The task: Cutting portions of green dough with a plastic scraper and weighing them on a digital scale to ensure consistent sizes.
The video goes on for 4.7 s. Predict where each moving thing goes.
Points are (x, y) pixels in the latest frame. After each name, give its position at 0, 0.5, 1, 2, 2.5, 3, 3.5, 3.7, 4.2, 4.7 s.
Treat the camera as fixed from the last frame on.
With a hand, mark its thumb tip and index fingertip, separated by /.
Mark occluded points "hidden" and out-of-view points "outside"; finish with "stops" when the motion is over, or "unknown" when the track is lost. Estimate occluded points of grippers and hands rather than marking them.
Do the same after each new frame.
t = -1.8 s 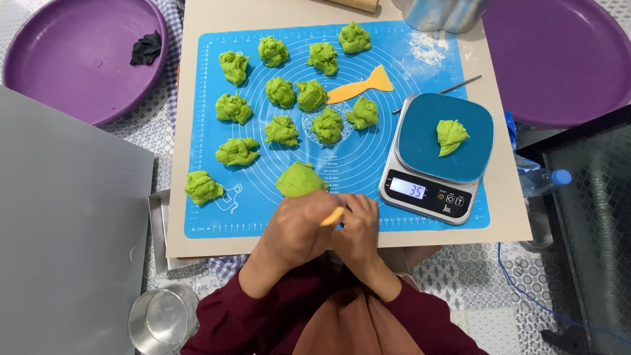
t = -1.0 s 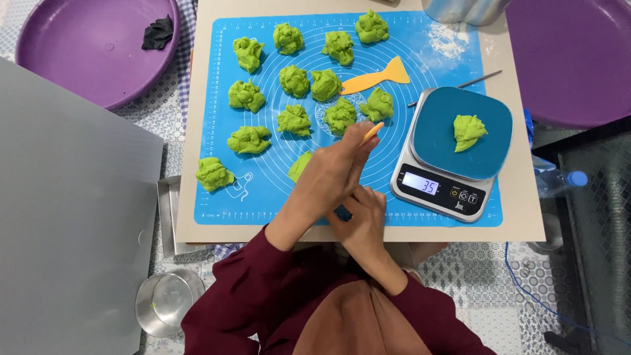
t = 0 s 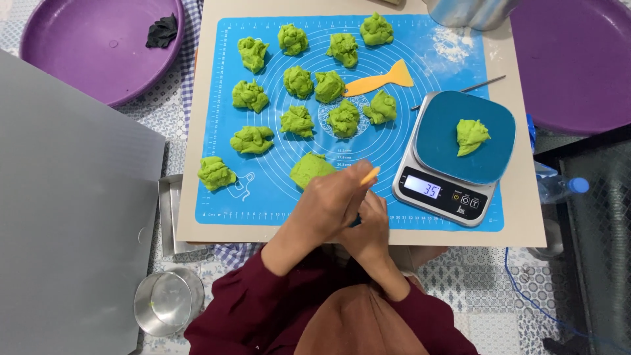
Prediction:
orange plastic dough scraper: (369, 177) (317, 191) (305, 195) (306, 197) (272, 232) (283, 190) (294, 165) (316, 147) (354, 112) (324, 110)
small green dough piece: hidden (397, 192) (471, 129) hidden hidden hidden hidden hidden hidden hidden
left hand: (365, 181)/(372, 171) (322, 195)/(327, 188) (312, 199)/(314, 189) (314, 200)/(314, 189) (262, 210)/(280, 208) (254, 167)/(260, 154) (302, 157)/(299, 143) (324, 146)/(324, 133) (359, 126)/(360, 106) (330, 105)/(335, 87)
right hand: (327, 211)/(344, 214) (395, 203)/(398, 192) (482, 135)/(482, 126) (495, 157)/(495, 145) (326, 198)/(329, 173) (319, 194)/(321, 175) (328, 192)/(327, 181) (335, 192)/(330, 189) (344, 194)/(341, 205) (332, 197)/(334, 194)

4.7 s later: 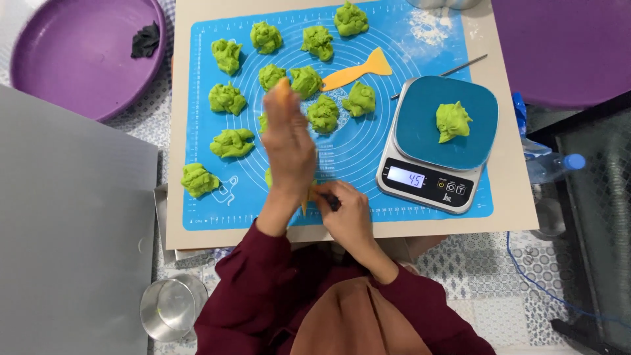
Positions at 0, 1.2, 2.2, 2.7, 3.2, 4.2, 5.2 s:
orange plastic dough scraper: (287, 108) (264, 214) (172, 277) (236, 208) (298, 162) (295, 121) (319, 123)
left hand: (291, 103)/(296, 83) (236, 186)/(250, 187) (130, 287)/(125, 283) (246, 209)/(244, 195) (302, 167)/(301, 154) (301, 133)/(301, 110) (326, 137)/(323, 120)
right hand: (313, 194)/(314, 192) (465, 131)/(473, 113) (275, 214)/(277, 180) (296, 206)/(297, 186) (304, 199)/(311, 217) (297, 204)/(301, 205) (302, 207)/(310, 204)

